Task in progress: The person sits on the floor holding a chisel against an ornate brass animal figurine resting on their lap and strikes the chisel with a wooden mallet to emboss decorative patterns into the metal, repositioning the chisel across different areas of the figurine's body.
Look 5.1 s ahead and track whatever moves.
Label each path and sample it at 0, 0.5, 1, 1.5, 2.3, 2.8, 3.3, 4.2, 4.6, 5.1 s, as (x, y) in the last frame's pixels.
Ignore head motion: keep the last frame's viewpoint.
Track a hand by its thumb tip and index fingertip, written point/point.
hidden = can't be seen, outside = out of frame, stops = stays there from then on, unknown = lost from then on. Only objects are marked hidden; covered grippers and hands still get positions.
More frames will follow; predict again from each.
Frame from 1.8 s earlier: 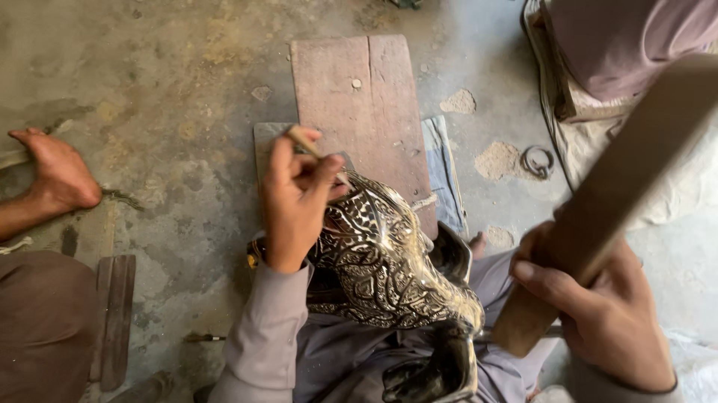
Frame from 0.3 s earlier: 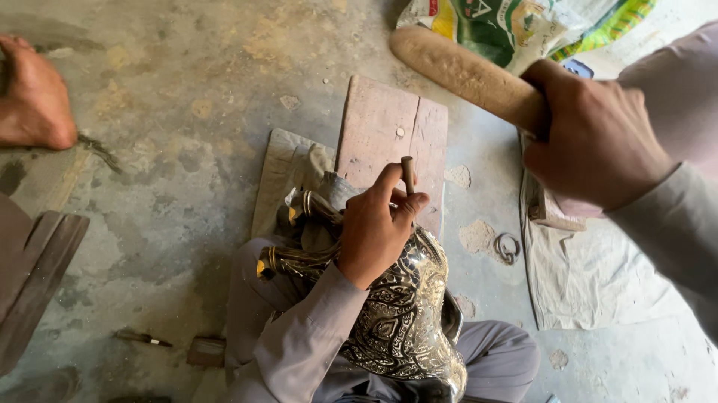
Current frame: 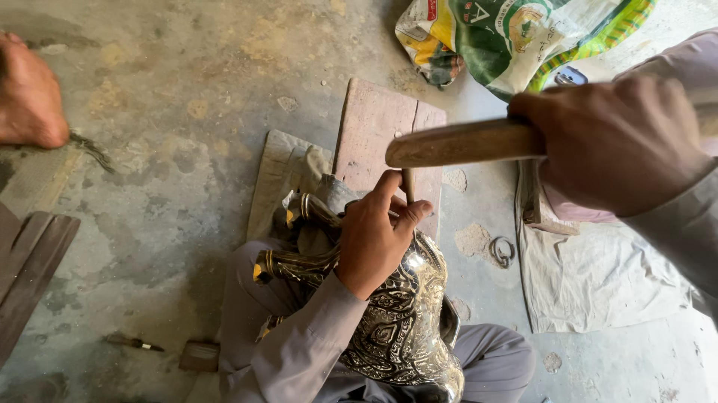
flat wooden mallet: (538, 137) (545, 120) (533, 136) (568, 148) (563, 158) (535, 132) (563, 162) (560, 154) (560, 154) (574, 197)
small metal chisel: (409, 195) (415, 192) (413, 197) (413, 197) (422, 199) (425, 201) (435, 204) (439, 208) (441, 211) (444, 216)
left hand: (429, 199)/(411, 190) (434, 202)/(419, 192) (432, 206)/(416, 197) (431, 207)/(413, 198) (437, 211)/(422, 204) (442, 216)/(426, 202) (447, 219)/(431, 206) (453, 226)/(437, 215) (454, 230)/(438, 219) (454, 236)/(439, 225)
right hand: (555, 133)/(531, 118) (556, 130)/(549, 117) (567, 146)/(549, 123) (554, 145)/(540, 138) (561, 161)/(542, 143) (562, 160)/(545, 147) (567, 169)/(550, 153) (566, 177)/(560, 154) (570, 184)/(567, 165) (596, 208)/(577, 191)

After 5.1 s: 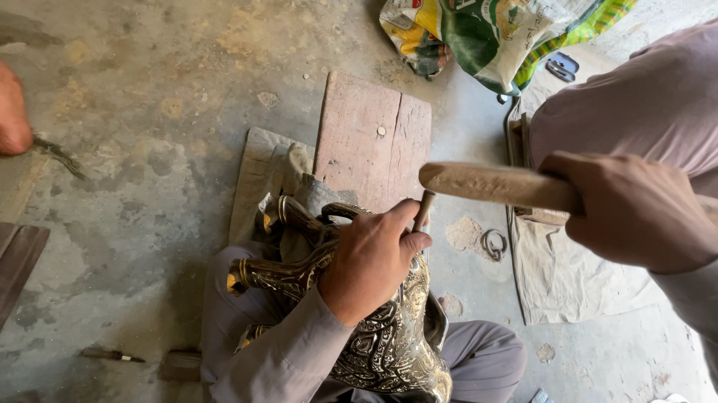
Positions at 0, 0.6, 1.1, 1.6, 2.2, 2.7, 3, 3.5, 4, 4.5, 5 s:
flat wooden mallet: (555, 194) (549, 203) (554, 204) (563, 157) (549, 199) (559, 194) (573, 239) (568, 237) (562, 207) (537, 240) (570, 271)
small metal chisel: (422, 216) (425, 221) (424, 227) (429, 230) (425, 233) (424, 242) (429, 246) (424, 250) (423, 259) (423, 267) (424, 271)
left hand: (432, 238)/(417, 226) (438, 244)/(417, 230) (438, 246)/(418, 233) (440, 251)/(425, 232) (440, 256)/(426, 241) (439, 263)/(422, 245) (444, 264)/(425, 246) (441, 270)/(422, 253) (442, 278)/(424, 259) (441, 285)/(419, 269) (441, 288)/(421, 268)
right hand: (577, 206)/(559, 188) (571, 214)/(557, 184) (572, 224)/(555, 195) (566, 220)/(555, 190) (579, 226)/(568, 209) (587, 230)/(582, 215) (587, 231)/(576, 227) (571, 239)/(573, 222) (582, 245)/(576, 228) (572, 257)/(575, 236) (573, 267)/(563, 252)

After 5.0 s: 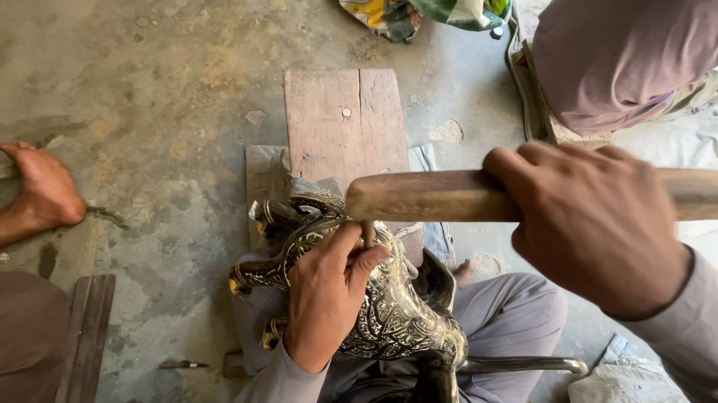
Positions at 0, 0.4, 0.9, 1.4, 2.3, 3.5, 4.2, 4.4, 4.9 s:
flat wooden mallet: (522, 196) (479, 170) (534, 212) (521, 212) (463, 228) (496, 237) (452, 271) (493, 248) (417, 275)
small metal chisel: (368, 235) (364, 237) (356, 251) (357, 258) hidden hidden hidden hidden hidden
left hand: (386, 246)/(368, 233) (384, 252)/(367, 237) (378, 261)/(362, 258) (375, 263)/(362, 259) (375, 271)/(364, 268) (372, 285)/(364, 272) (369, 293)/(358, 291) (368, 296)/(361, 286) (369, 297)/(360, 282)
right hand: (525, 190)/(509, 178) (519, 198)/(515, 176) (503, 190)/(490, 166) (508, 217)/(511, 198) (482, 221)/(478, 194) (472, 220)/(468, 200) (457, 243)/(456, 223) (455, 245)/(464, 227) (443, 253)/(449, 230)

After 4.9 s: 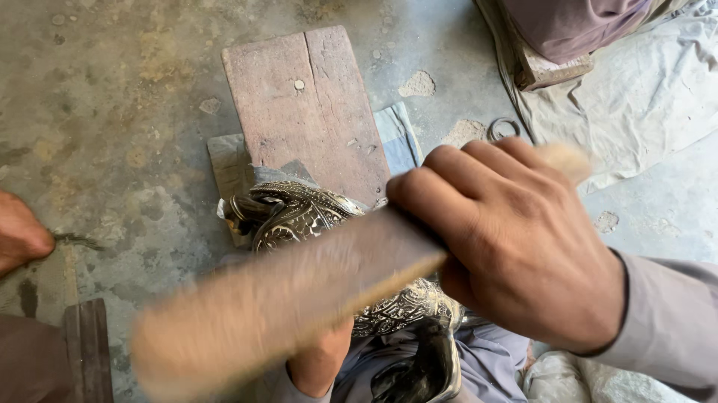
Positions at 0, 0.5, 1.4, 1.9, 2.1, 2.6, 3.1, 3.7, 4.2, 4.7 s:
flat wooden mallet: (381, 255) (472, 219) (495, 219) (490, 241) (472, 261) (459, 251) (473, 227) (472, 196) (463, 197) (480, 182)
small metal chisel: hidden hidden (324, 195) (413, 203) (418, 228) (412, 221) (406, 205) (402, 197) (393, 192) (387, 191)
left hand: (351, 278)/(338, 264) (354, 284)/(339, 273) (352, 214)/(336, 187) (379, 210)/(432, 187) (372, 218)/(428, 215) (379, 217)/(422, 211) (383, 217)/(417, 196) (382, 209)/(398, 192) (378, 207)/(381, 191) (378, 208)/(375, 191)
right hand: (406, 226)/(407, 201) (389, 222)/(395, 196) (483, 270)/(507, 260) (476, 303)/(494, 257) (470, 297)/(504, 262) (467, 300)/(488, 256) (486, 276)/(497, 231) (483, 236)/(488, 200) (492, 227)/(484, 191) (493, 221)/(486, 182)

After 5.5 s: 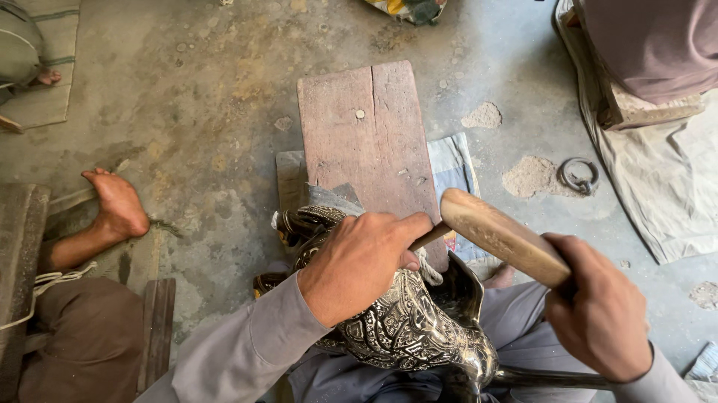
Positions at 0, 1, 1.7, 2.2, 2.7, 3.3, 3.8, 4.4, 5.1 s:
flat wooden mallet: (516, 244) (469, 183) (436, 191) (405, 190) (456, 206) (465, 228) (447, 245) (487, 270) (465, 328)
small metal chisel: (427, 236) (369, 236) (349, 244) (348, 252) (358, 259) (360, 271) hidden hidden hidden
left hand: (411, 250)/(419, 234) (388, 251)/(371, 234) (374, 255)/(358, 254) (376, 258)/(359, 258) (381, 265)/(363, 263) (383, 275)/(371, 273) (382, 279)/(371, 276) (384, 288)/(371, 293) (394, 308)/(389, 302)
right hand: (551, 291)/(547, 242) (540, 205)/(507, 162) (485, 179)/(450, 161) (485, 203)/(462, 178) (474, 187)/(453, 175) (488, 214)/(453, 191) (488, 232)/(449, 206) (457, 222)/(441, 201) (476, 292)/(438, 258)

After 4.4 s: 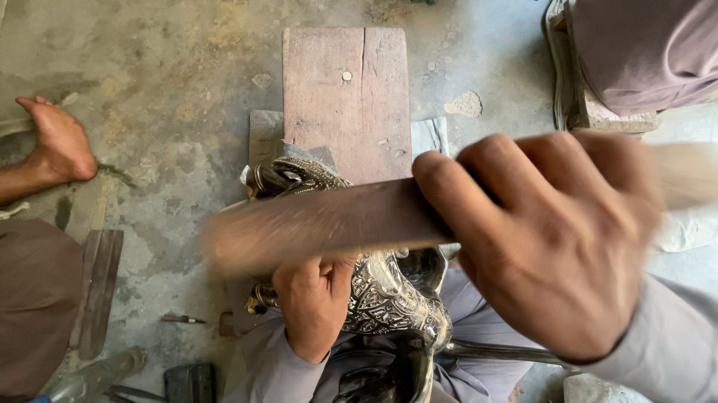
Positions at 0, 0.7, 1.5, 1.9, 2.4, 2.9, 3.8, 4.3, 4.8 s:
flat wooden mallet: (460, 209) (432, 264) (440, 313) (546, 192) (530, 251) (474, 287) (439, 253) (445, 249) (513, 251)
small metal chisel: hidden hidden (343, 280) (350, 216) (398, 232) (406, 255) (389, 242) (387, 248) (381, 252)
left hand: (353, 244)/(340, 248) (360, 265)/(355, 259) (360, 270)/(349, 257) (371, 241)/(360, 213) (388, 251)/(401, 221) (383, 258)/(400, 248) (375, 254)/(391, 232) (370, 255)/(393, 237) (366, 259)/(388, 242)
right hand: (437, 163)/(426, 139) (445, 234)/(415, 196) (464, 271)/(443, 243) (511, 270)/(538, 267) (460, 291)/(475, 285) (424, 325)/(442, 316) (447, 295)/(469, 272) (456, 289)/(468, 268) (445, 297)/(466, 278)

